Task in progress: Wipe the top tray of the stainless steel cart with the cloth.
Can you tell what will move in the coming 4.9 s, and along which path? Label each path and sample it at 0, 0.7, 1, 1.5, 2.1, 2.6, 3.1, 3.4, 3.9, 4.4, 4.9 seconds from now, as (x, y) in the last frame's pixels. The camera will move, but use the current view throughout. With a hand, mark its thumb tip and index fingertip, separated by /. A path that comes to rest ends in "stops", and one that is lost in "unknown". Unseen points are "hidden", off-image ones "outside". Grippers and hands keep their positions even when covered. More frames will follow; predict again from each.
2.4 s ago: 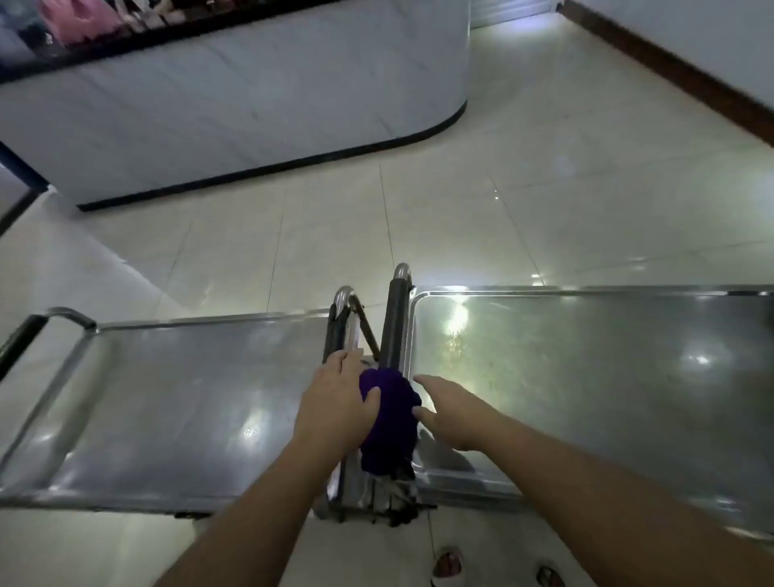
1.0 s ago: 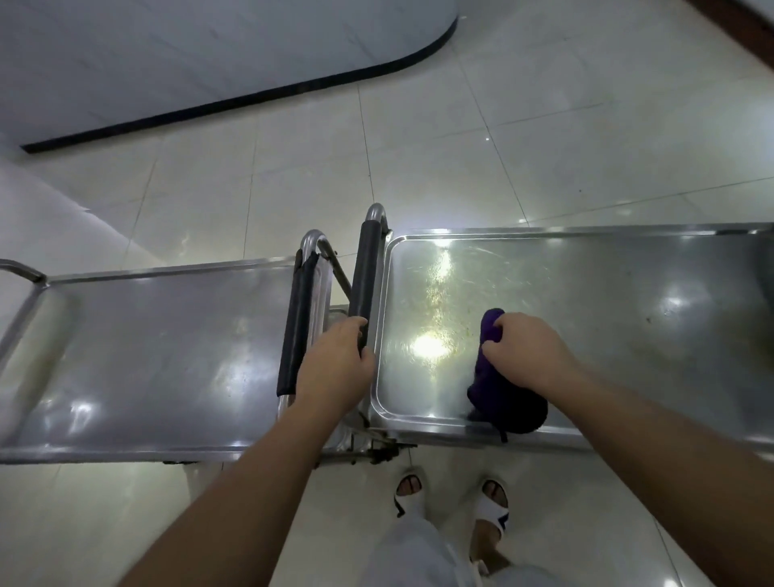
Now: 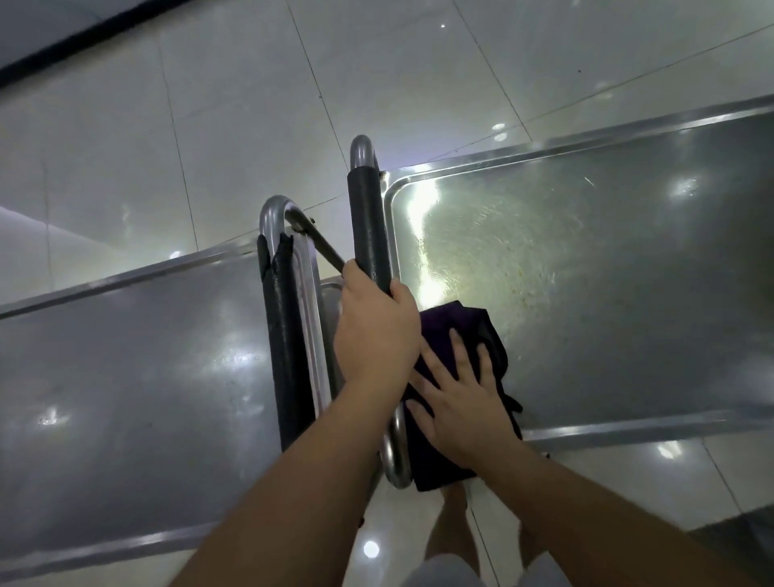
purple cloth: (462, 390) (463, 235) (548, 421) (508, 222) (614, 339) (649, 218) (711, 278) (765, 353) (695, 163) (549, 200) (600, 174)
left hand: (390, 275)/(357, 262) (391, 278)/(364, 263) (393, 277)/(372, 265) (393, 271)/(375, 262) (396, 273)/(382, 266) (397, 276)/(388, 265) (392, 276)/(377, 272) (393, 275)/(378, 268) (393, 277)/(383, 267) (389, 274)/(378, 265) (388, 271)/(379, 258)
right hand: (413, 404)/(405, 358) (445, 249)/(427, 215) (521, 440)/(501, 389) (477, 220)/(476, 190) (580, 344)/(571, 300) (610, 218)/(606, 184) (674, 280)/(662, 241) (723, 369)/(703, 326) (645, 151)/(659, 118) (517, 200)/(503, 174) (554, 165)/(569, 130)

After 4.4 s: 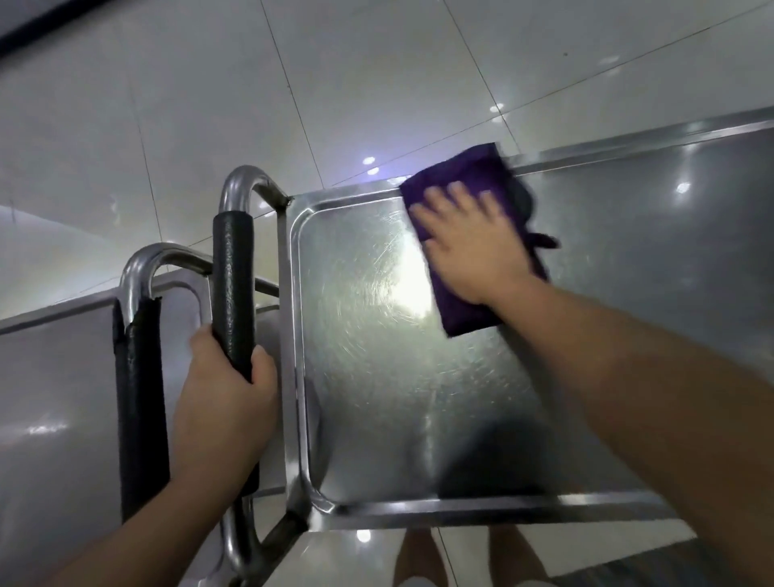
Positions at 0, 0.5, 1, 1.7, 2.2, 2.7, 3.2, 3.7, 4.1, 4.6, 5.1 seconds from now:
purple cloth: (472, 238) (530, 209) (377, 245) (369, 312) (537, 305) (425, 362) (484, 394) (470, 426) (379, 439) (714, 419) (726, 427)
left hand: (259, 346)/(239, 340) (259, 342)/(239, 333) (248, 344)/(228, 334) (250, 340)/(228, 328) (249, 340)/(230, 333) (251, 334)/(230, 323) (250, 336)/(226, 319) (249, 336)/(222, 316) (248, 336)/(223, 327) (251, 337)/(219, 304) (260, 356)/(244, 291)
right hand: (432, 241)/(423, 206) (478, 198)/(497, 155) (331, 257)/(328, 220) (322, 312)/(327, 271) (489, 300)/(513, 253) (385, 356)/(402, 312) (448, 391)/(451, 343) (422, 421)/(446, 374) (344, 465)/(337, 417) (663, 409)/(680, 363) (670, 416)/(687, 363)

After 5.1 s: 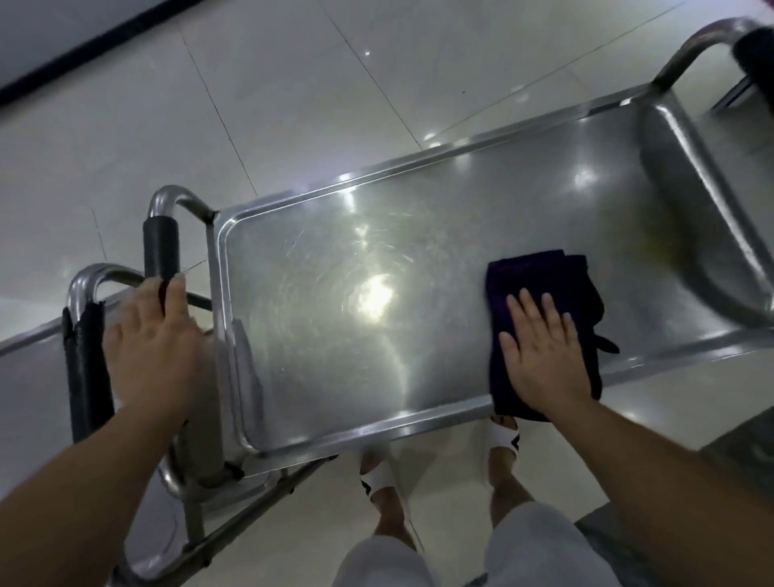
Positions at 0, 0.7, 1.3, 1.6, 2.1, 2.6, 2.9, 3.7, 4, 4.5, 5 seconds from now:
purple cloth: (544, 333) (542, 328) (722, 276) (518, 279) (687, 186) (458, 217) (583, 141) (527, 157) (649, 128) (737, 297) (659, 149)
left hand: (190, 330)/(171, 279) (433, 288)/(406, 261) (437, 288)/(407, 261) (434, 288)/(405, 261) (435, 284)/(408, 257) stops
right hand: (508, 333)/(517, 294) (504, 324)/(508, 283) (682, 258)/(696, 228) (483, 277)/(476, 243) (656, 163)/(671, 136) (431, 223)/(413, 198) (552, 126)/(559, 93) (502, 162)/(490, 130) (617, 121)/(623, 86) (708, 311)/(703, 276) (627, 141)/(630, 111)

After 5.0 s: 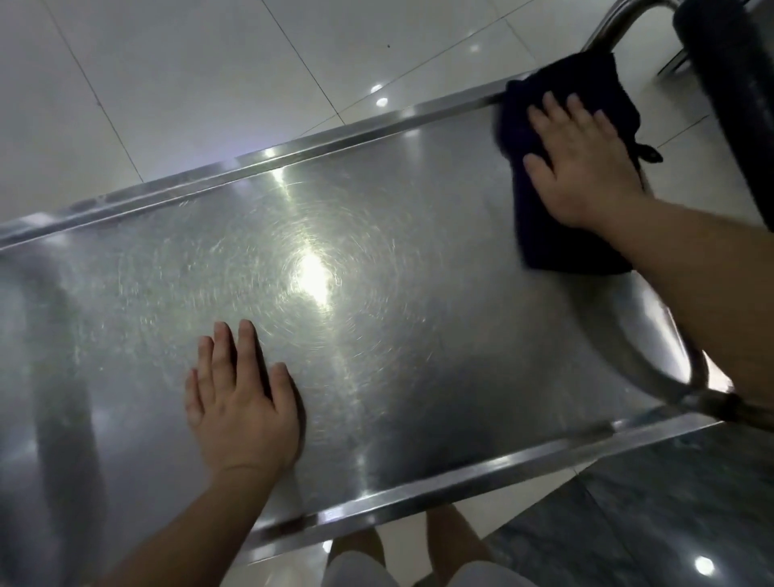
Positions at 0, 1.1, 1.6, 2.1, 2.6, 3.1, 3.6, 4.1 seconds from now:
purple cloth: (573, 167) (499, 164) (495, 357) (413, 280) (341, 225) (522, 382) (619, 369) (432, 428)
right hand: (532, 156)/(539, 109) (452, 156)/(465, 107) (451, 369)/(452, 308) (370, 294)/(368, 241) (301, 247)/(294, 198) (484, 412)/(478, 353) (554, 359)/(602, 319) (400, 468)/(396, 437)

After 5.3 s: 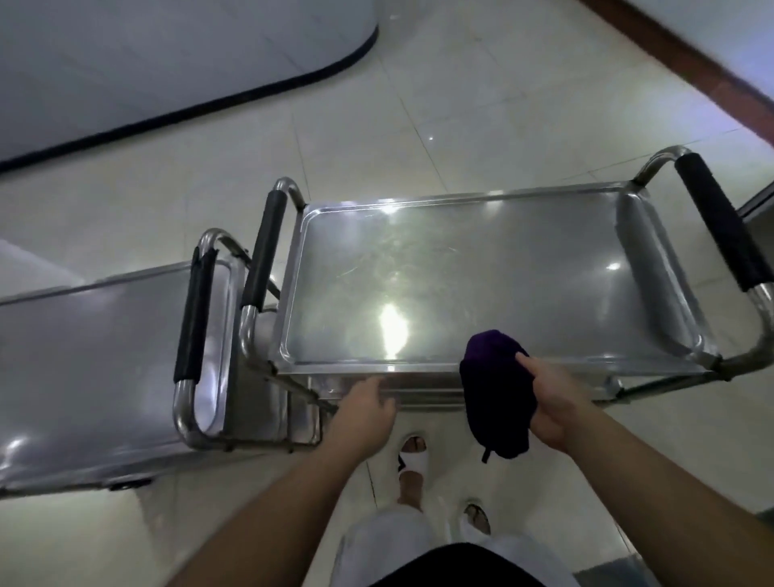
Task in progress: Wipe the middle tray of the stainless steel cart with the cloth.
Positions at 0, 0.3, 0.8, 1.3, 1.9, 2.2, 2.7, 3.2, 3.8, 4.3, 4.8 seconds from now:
purple cloth: (498, 393) (495, 460) (439, 489) (405, 462) (396, 393) (395, 380) (382, 382) (335, 393) (453, 374) (336, 357) (406, 382)
left hand: (391, 396)/(384, 377) (374, 475)/(369, 451) (318, 501)/(313, 476) (305, 458)/(296, 445) (302, 378)/(296, 377) (299, 377)/(298, 380) (298, 395)/(301, 401) stops
right hand: (516, 358)/(500, 358) (509, 421)/(490, 423) (449, 454)/(438, 456) (413, 430)/(406, 433) (401, 375)/(395, 373) (398, 366)/(393, 360) (386, 366)/(382, 364) (312, 406)/(304, 399) (425, 371)/(439, 349) (318, 366)/(312, 348) (388, 389)/(388, 366)

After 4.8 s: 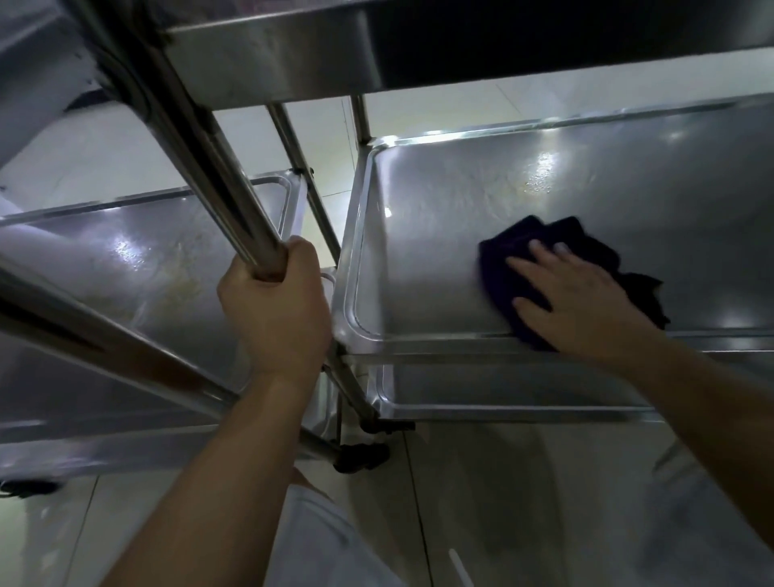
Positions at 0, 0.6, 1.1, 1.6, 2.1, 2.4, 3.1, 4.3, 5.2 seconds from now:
purple cloth: (562, 281) (388, 285) (639, 282) (390, 266) (400, 304) (617, 283) (665, 276) outside outside
left hand: (297, 241)/(297, 276) (301, 238)/(300, 271) (302, 238)/(302, 266) (298, 248)/(295, 278) (294, 246)/(299, 267) (295, 247)/(309, 255) (520, 329)/(513, 323) (552, 289)/(517, 262) (536, 294)/(516, 261)
right hand: (515, 296)/(509, 255) (327, 298)/(319, 268) (591, 275)/(599, 242) (351, 266)/(339, 236) (362, 327)/(342, 291) (577, 289)/(555, 250) (613, 281)/(599, 241) outside/(767, 227) outside

